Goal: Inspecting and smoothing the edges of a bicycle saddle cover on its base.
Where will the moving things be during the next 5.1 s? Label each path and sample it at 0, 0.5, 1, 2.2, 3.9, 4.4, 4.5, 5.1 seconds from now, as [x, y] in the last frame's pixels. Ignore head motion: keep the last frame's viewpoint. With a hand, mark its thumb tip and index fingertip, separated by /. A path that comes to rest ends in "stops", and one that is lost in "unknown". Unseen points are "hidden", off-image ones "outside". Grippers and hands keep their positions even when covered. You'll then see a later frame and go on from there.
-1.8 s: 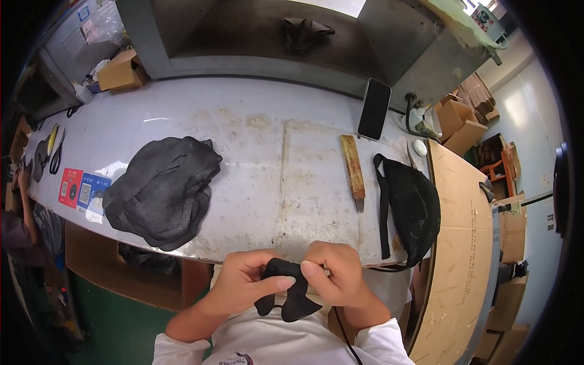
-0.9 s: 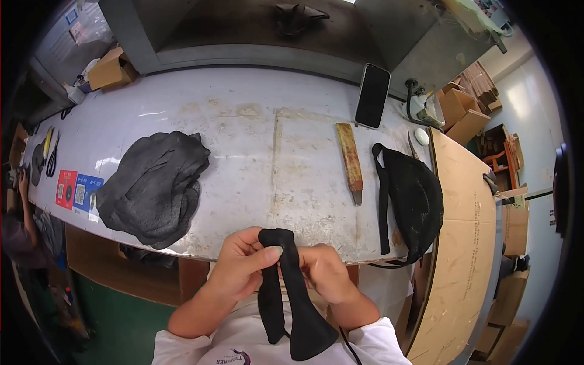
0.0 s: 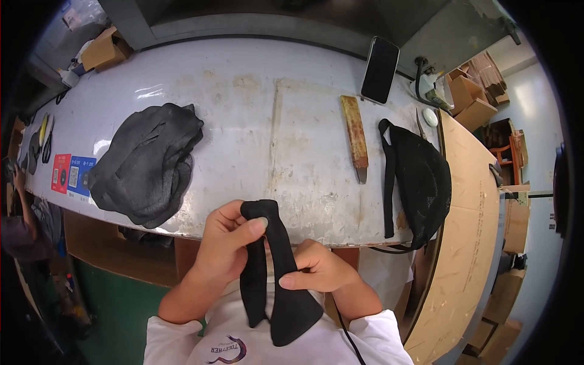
black covered bicycle saddle: [278, 274] [264, 261] [265, 268] [266, 275] [277, 210] [273, 211] [273, 212] [250, 228]
left hand: [260, 223]/[263, 212] [232, 215]/[237, 204] [223, 217]/[233, 204] [282, 242]/[264, 255] [281, 244]/[294, 235] [284, 257]/[287, 279] [274, 252]/[282, 282] [286, 264]/[278, 235]
right hand: [280, 286]/[287, 286] [292, 299]/[310, 285] [299, 279]/[301, 283] [302, 239]/[290, 226] [307, 236]/[308, 196] [304, 229]/[298, 193] [304, 227]/[295, 194] [303, 246]/[317, 202]

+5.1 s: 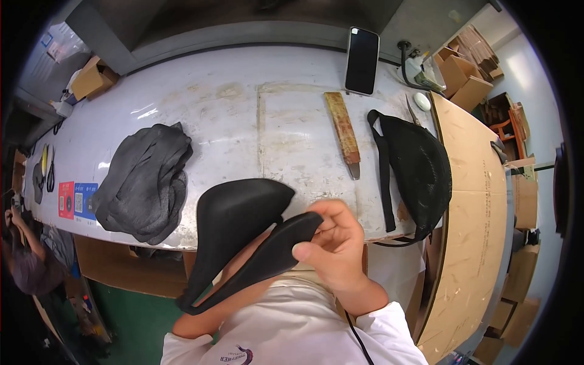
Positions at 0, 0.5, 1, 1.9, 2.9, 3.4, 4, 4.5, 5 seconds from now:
black covered bicycle saddle: [245, 235] [224, 275] [226, 279] [254, 293] [252, 263] [265, 258] [265, 237] [311, 249] [301, 259]
left hand: [286, 268]/[275, 240] [269, 288]/[266, 260] unknown
right hand: [295, 249]/[306, 204] [290, 255]/[302, 264] [290, 262]/[300, 272] [294, 242]/[290, 259] [290, 239]/[295, 259] [313, 237]/[312, 253] [336, 243]/[343, 225] [293, 267]/[307, 220] [293, 272]/[304, 220]

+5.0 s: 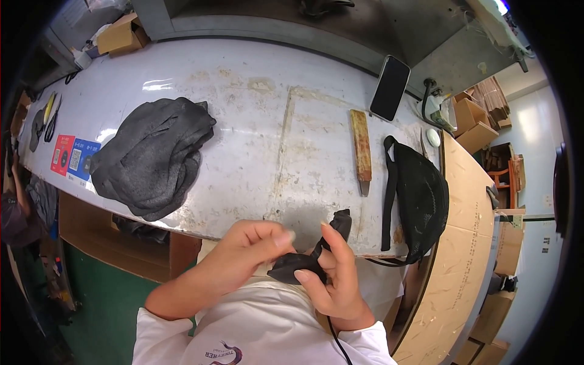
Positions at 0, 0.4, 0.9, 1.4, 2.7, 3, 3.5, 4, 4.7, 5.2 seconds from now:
black covered bicycle saddle: [308, 261] [329, 251] [314, 255] [297, 273] [301, 254] [308, 252] [311, 238] [316, 249] [335, 213] [186, 197]
left hand: [289, 241]/[282, 256] [288, 254]/[281, 261] [287, 249]/[284, 252] [287, 257]/[283, 265] [290, 230]/[283, 253] [290, 229]/[283, 250] [305, 242]/[306, 242] [319, 248]/[302, 242] [264, 210]/[276, 252] [235, 205]/[263, 209]
right hand: [297, 273]/[319, 224] [292, 278]/[305, 237] [299, 270]/[306, 235] [303, 280]/[316, 219] [312, 252]/[335, 198] [323, 244]/[347, 194] [333, 232]/[349, 190] [348, 220]/[343, 191] [395, 260]/[364, 200] [257, 291]/[249, 260]

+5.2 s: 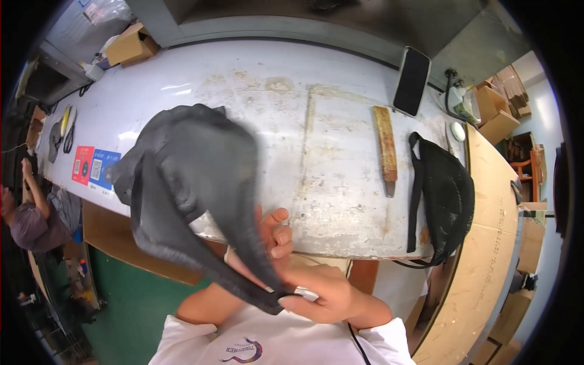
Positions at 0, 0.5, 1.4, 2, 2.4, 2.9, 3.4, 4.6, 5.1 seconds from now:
bare black saddle base: [517, 192] [517, 192] [517, 192] [517, 192] [517, 192] [518, 193] [533, 176] [306, 220] [211, 173]
left hand: [261, 210]/[289, 214] [257, 212]/[271, 227] [363, 256]/[372, 231] [341, 257]/[345, 243] [346, 257]/[351, 238] [335, 255]/[336, 236] [317, 248]/[339, 252] [238, 190]/[262, 194] [244, 195]/[259, 203]
right hand: [282, 296]/[274, 266] [296, 271]/[288, 261] [508, 205]/[506, 205] [520, 195]/[515, 189] [518, 185]/[513, 183] [522, 190]/[515, 183] [520, 182]/[520, 181] [389, 250]/[382, 256] [453, 278]/[447, 239]

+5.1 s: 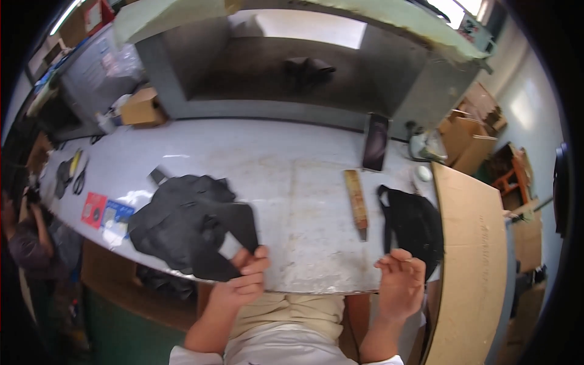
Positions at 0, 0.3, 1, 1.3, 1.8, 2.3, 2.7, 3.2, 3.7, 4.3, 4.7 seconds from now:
bare black saddle base: [214, 233] [278, 271] [258, 274] [249, 274] [227, 285] stops
black saddle cover: hidden hidden [175, 227] [175, 227] [176, 227] [172, 229] [170, 226] [171, 227] [123, 220] [151, 315] [248, 330]
left hand: [240, 249]/[253, 255] [243, 248]/[247, 253] [214, 195]/[207, 192] [213, 197]/[205, 196] [203, 206]/[196, 207] [200, 220]/[193, 215] [199, 209]/[195, 205] [200, 212]/[197, 209] [96, 216]/[97, 222] [142, 318]/[133, 318] [249, 342]/[238, 336]
right hand: [420, 288]/[407, 260] [425, 287]/[413, 263] [289, 299]/[287, 284] [271, 306]/[266, 288] [229, 266]/[226, 252] [221, 225]/[217, 214] [216, 225]/[212, 217] [218, 225]/[215, 217] [215, 221]/[217, 215] [207, 330]/[183, 302] [260, 350]/[260, 321]

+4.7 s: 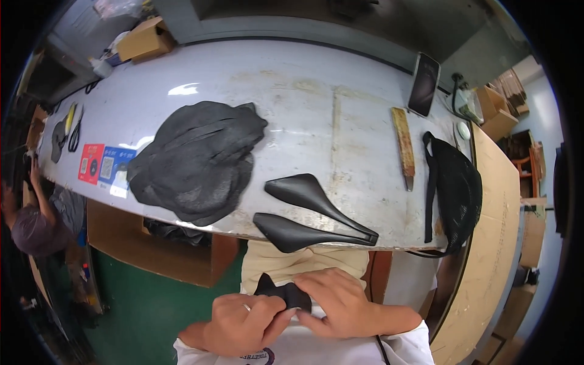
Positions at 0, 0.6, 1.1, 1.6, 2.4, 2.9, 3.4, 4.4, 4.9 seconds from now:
bare black saddle base: [308, 215] [308, 215] [308, 215] [308, 215] hidden hidden [313, 224] [372, 229] [392, 236]
black saddle cover: [283, 294] [363, 290] [375, 324] [322, 237] [313, 225] [310, 224] [310, 221] [347, 310] [343, 248]
left hand: [287, 310]/[276, 305] [299, 277]/[313, 235] [318, 348]/[354, 303] [291, 261]/[282, 206] [290, 242]/[284, 183] [288, 243]/[281, 185] [264, 231]/[244, 191] [337, 325]/[353, 323] [313, 254]/[312, 245]
right hand: [298, 318]/[302, 285] [434, 347]/[425, 338] [442, 362]/[435, 347] [383, 254]/[385, 255] [371, 245]/[376, 247] [369, 244]/[374, 246] [370, 243]/[378, 244] [383, 244]/[374, 217] [402, 264]/[429, 237]

